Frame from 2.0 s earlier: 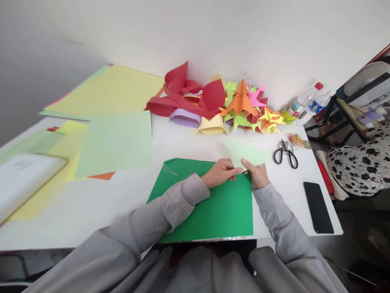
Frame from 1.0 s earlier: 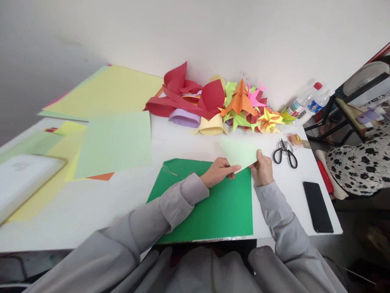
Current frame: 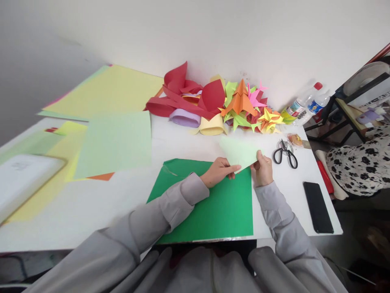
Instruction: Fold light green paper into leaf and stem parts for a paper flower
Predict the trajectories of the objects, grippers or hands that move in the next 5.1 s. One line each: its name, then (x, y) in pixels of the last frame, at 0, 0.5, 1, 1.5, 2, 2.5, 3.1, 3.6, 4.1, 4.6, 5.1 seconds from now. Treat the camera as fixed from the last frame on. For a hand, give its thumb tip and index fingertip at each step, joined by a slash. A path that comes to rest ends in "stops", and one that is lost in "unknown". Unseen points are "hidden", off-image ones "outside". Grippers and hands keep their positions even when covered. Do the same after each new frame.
folded light green paper: (239, 153) (240, 150) (239, 151) (241, 161) (238, 168) (238, 167) (236, 166) (239, 150) (240, 147) (240, 147) (228, 172)
left hand: (243, 169)/(237, 176) (241, 159)/(233, 175) (239, 160)/(234, 170) (225, 145)/(239, 151) (235, 169)/(241, 158) (237, 163)/(243, 158) (237, 163)/(240, 158) (227, 146)/(229, 149) (236, 157)/(236, 157) (232, 151)/(232, 152) (234, 161)/(230, 163)
right hand: (259, 150)/(254, 166) (238, 164)/(241, 173) (238, 162)/(241, 171) (247, 160)/(247, 154) (243, 163)/(241, 156) (243, 165)/(242, 155) (243, 162)/(239, 156) (246, 162)/(237, 157) (247, 156)/(244, 156) (239, 162)/(240, 164) (245, 162)/(244, 161)

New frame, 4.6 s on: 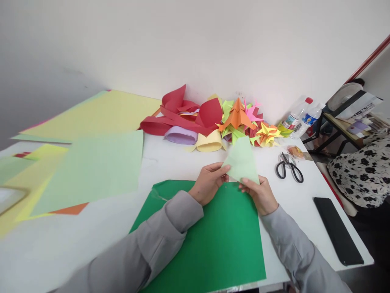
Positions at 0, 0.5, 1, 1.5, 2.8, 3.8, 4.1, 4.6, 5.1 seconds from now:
folded light green paper: (241, 162) (229, 192) (228, 198) stops
left hand: (232, 167)/(233, 168) (236, 178)/(231, 181) (237, 173)/(240, 176) (239, 174)/(242, 178) (240, 179)/(241, 181) (238, 179)/(238, 177) stops
right hand: (242, 179)/(242, 181) (247, 178)/(246, 177) (237, 186)/(238, 188) (237, 184)/(241, 191) (238, 183)/(236, 193) (236, 187)/(238, 182) stops

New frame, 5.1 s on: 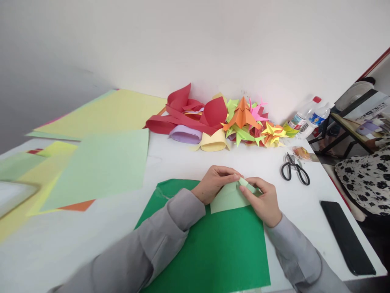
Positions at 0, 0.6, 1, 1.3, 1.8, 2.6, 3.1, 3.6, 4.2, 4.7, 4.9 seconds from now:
left hand: (242, 178)/(241, 178) (241, 179)/(241, 179) (241, 177)/(240, 179) (241, 178)/(241, 178) (244, 181)/(241, 181) (245, 183)/(243, 185) (245, 183)/(242, 184) (245, 181)/(239, 185) (244, 182)/(242, 183) (246, 184)/(238, 187) (246, 185)/(236, 189)
right hand: (241, 187)/(241, 185) (242, 186)/(241, 184) (243, 185)/(241, 185) (243, 184)/(241, 187) (242, 185)/(243, 190) (241, 185)/(242, 191) (242, 184)/(242, 191) (245, 183)/(243, 189) (246, 183)/(245, 188) stops

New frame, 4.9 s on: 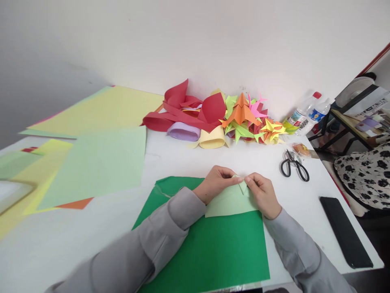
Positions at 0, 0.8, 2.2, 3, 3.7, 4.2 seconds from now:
left hand: (246, 182)/(235, 185) (244, 174)/(237, 184) (243, 177)/(238, 179) (243, 173)/(233, 183) (247, 181)/(226, 186) (244, 178)/(231, 184)
right hand: (245, 177)/(246, 187) (244, 178)/(247, 187) (238, 185)/(247, 190) (240, 182)/(248, 189) (237, 189)/(251, 194) (236, 191)/(250, 195)

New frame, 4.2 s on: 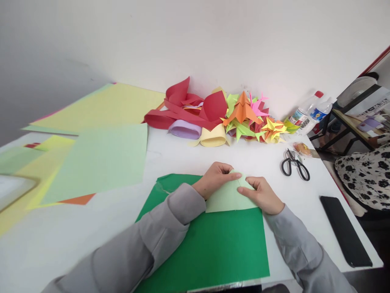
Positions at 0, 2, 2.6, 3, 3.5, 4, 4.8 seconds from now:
folded light green paper: (232, 195) (234, 201) (233, 206) stops
left hand: (245, 177)/(232, 182) (246, 174)/(234, 184) (246, 180)/(236, 185) (245, 173)/(236, 184) (246, 178)/(241, 182) (248, 182)/(241, 187) (247, 180)/(234, 183)
right hand: (237, 189)/(251, 193) (237, 187)/(250, 194) (237, 185)/(247, 194) (241, 179)/(247, 191) (243, 178)/(250, 191) (239, 182)/(252, 195) (242, 180)/(253, 196)

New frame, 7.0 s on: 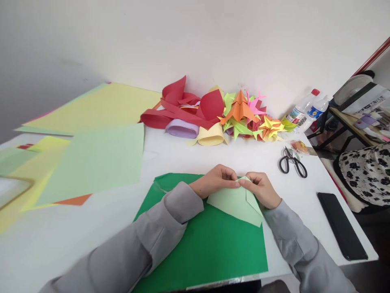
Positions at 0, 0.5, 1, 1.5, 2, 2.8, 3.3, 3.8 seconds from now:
folded light green paper: (237, 202) (237, 202) (235, 201) (237, 199) (237, 197) (235, 191) (237, 194) (240, 168)
left hand: (243, 186)/(236, 188) (243, 186)/(235, 188) (244, 188)/(234, 189) (243, 183)/(235, 185) (242, 181)/(234, 181) (240, 176)/(232, 177) (241, 179)/(232, 178) (233, 159)/(231, 160)
right hand: (239, 180)/(252, 189) (240, 178)/(249, 188) (242, 177)/(249, 186) (239, 180)/(248, 189) (238, 181)/(244, 190) (238, 189)/(235, 185) (245, 171)/(246, 185) (260, 164)/(247, 164)

